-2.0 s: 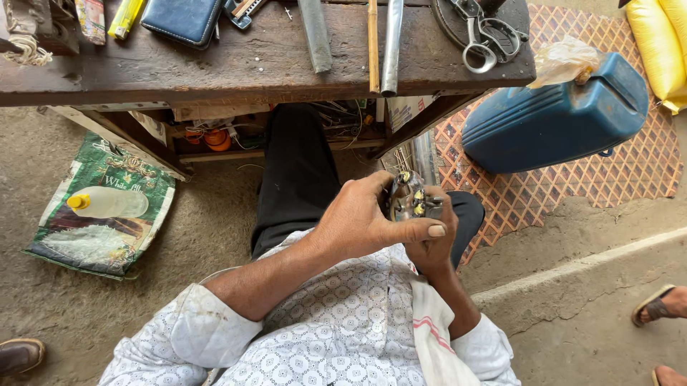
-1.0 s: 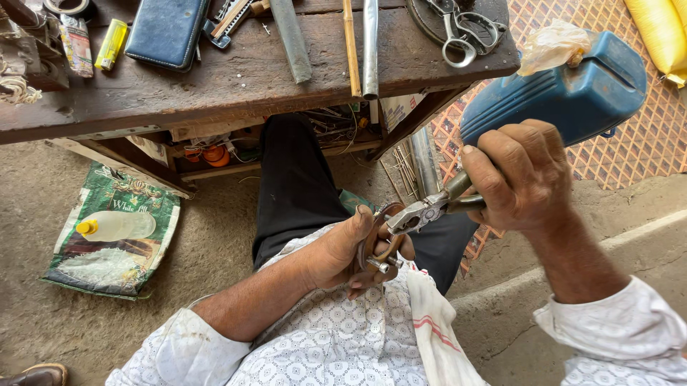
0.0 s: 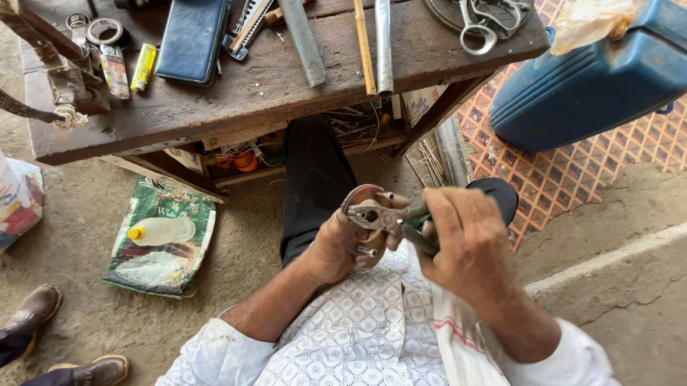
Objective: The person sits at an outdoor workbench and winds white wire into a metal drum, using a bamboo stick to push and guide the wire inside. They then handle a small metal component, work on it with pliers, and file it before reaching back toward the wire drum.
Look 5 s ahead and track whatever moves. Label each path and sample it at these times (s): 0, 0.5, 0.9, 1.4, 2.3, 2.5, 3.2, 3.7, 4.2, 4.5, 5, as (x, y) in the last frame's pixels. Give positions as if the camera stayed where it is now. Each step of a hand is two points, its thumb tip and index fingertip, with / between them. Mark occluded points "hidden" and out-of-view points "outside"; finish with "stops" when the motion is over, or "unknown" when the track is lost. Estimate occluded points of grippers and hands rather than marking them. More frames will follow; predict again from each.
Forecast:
metal ring component with posts: (363, 219) (360, 220) (357, 207) (331, 194) (360, 208) (366, 210) (424, 218) (425, 182) (409, 222) (402, 217) (359, 207)
pliers with dark green handles: (399, 222) (393, 204) (394, 221) (391, 219) (398, 225) (402, 228) (426, 231) (429, 238) (423, 232) (420, 228) (408, 233)
left hand: (333, 210)/(401, 209) (315, 198)/(401, 216) (339, 239)/(374, 170) (363, 223)/(317, 162) (333, 199)/(388, 200) (341, 197)/(394, 204) (418, 227)/(440, 195) (437, 230)/(405, 163) (393, 234)/(415, 172) (413, 259)/(400, 170) (347, 226)/(386, 181)
right hand: (416, 229)/(428, 189) (414, 212)/(420, 169) (412, 233)/(417, 191) (407, 245)/(397, 198) (410, 240)/(402, 190) (397, 242)/(396, 193) (415, 244)/(410, 238) (409, 246)/(403, 235) (406, 244)/(402, 221) (403, 235)/(403, 208) (405, 247)/(403, 199)

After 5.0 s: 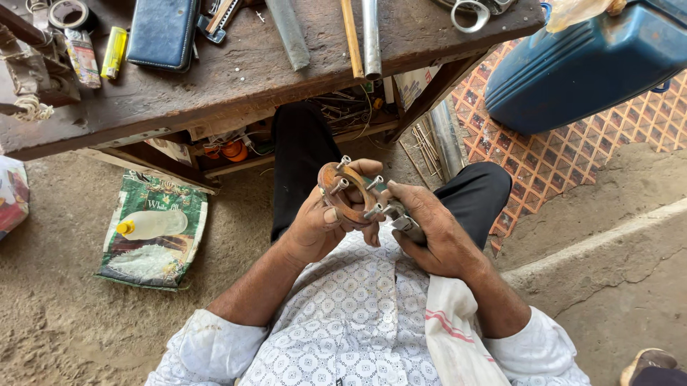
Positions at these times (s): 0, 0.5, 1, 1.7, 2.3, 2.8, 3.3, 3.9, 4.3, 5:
metal ring component with posts: (349, 193) (361, 190) (370, 182) (364, 175) (377, 206) (366, 183) (350, 170) (366, 185) (373, 195) (386, 192)
left hand: (336, 212)/(377, 165) (350, 187)/(388, 188) (374, 181)/(382, 184) (397, 206)/(374, 157) (401, 231)/(376, 178) (378, 185)/(375, 176) (376, 183)/(358, 160) (388, 216)/(366, 156) (401, 230)/(378, 176) (399, 226)/(383, 161)
right hand: (399, 232)/(396, 183) (396, 225)/(393, 182) (399, 232)/(394, 202) (395, 234)/(393, 201) (393, 237)/(390, 205) (394, 239)/(392, 204) (387, 236)/(385, 195) (394, 238)/(388, 195) (399, 236)/(401, 200) (400, 248)/(394, 213)

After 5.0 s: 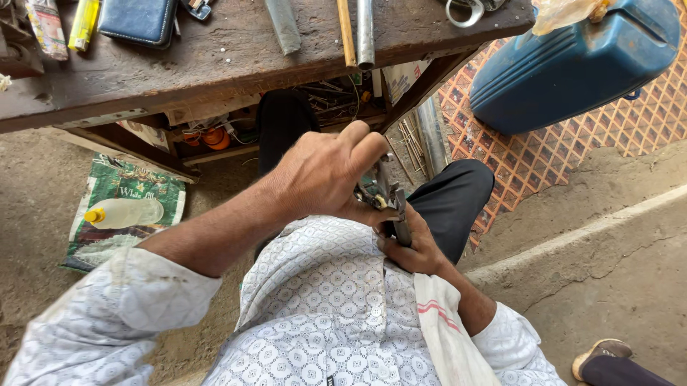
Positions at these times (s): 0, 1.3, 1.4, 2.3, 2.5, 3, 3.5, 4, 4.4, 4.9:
metal ring component with posts: (376, 186) (369, 254) (362, 251) (359, 246) (360, 247) (356, 255) (359, 277) (369, 245) (366, 232) (371, 239)
pliers with dark green handles: (398, 217) (418, 212) (416, 210) (392, 228) (393, 229) (400, 229) (410, 244) (419, 217) (446, 206) (431, 217)
left hand: (388, 220)/(374, 153) (369, 210)/(416, 226) (357, 203)/(409, 212) (344, 209)/(381, 214) (345, 210)/(382, 217) (346, 210)/(390, 233) (365, 230)/(400, 258) (350, 191)/(401, 222) (379, 261)/(371, 179) (393, 268)/(365, 192)
right hand: (386, 243)/(381, 207) (421, 165)/(427, 147) (433, 156)/(436, 145) (397, 212)/(412, 194) (400, 214)/(415, 197) (406, 204)/(427, 183) (449, 184)/(450, 185) (452, 189)/(447, 147) (411, 219)/(410, 203) (402, 227)/(401, 221)

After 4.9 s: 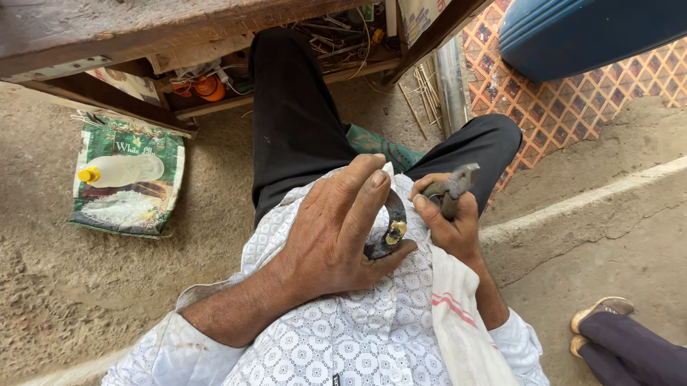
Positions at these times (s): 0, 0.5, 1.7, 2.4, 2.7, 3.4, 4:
metal ring component with posts: (386, 223) (380, 215) (293, 115) outside outside hidden hidden
pliers with dark green handles: (453, 188) (449, 183) (432, 167) outside outside outside outside
left hand: (409, 250)/(382, 172) (408, 249)/(359, 149) (306, 113)/(296, 60) outside outside outside unknown
right hand: (419, 198)/(418, 190) (418, 196)/(417, 187) (412, 185)/(419, 170) (445, 2)/outside outside outside (531, 40)/(512, 30)

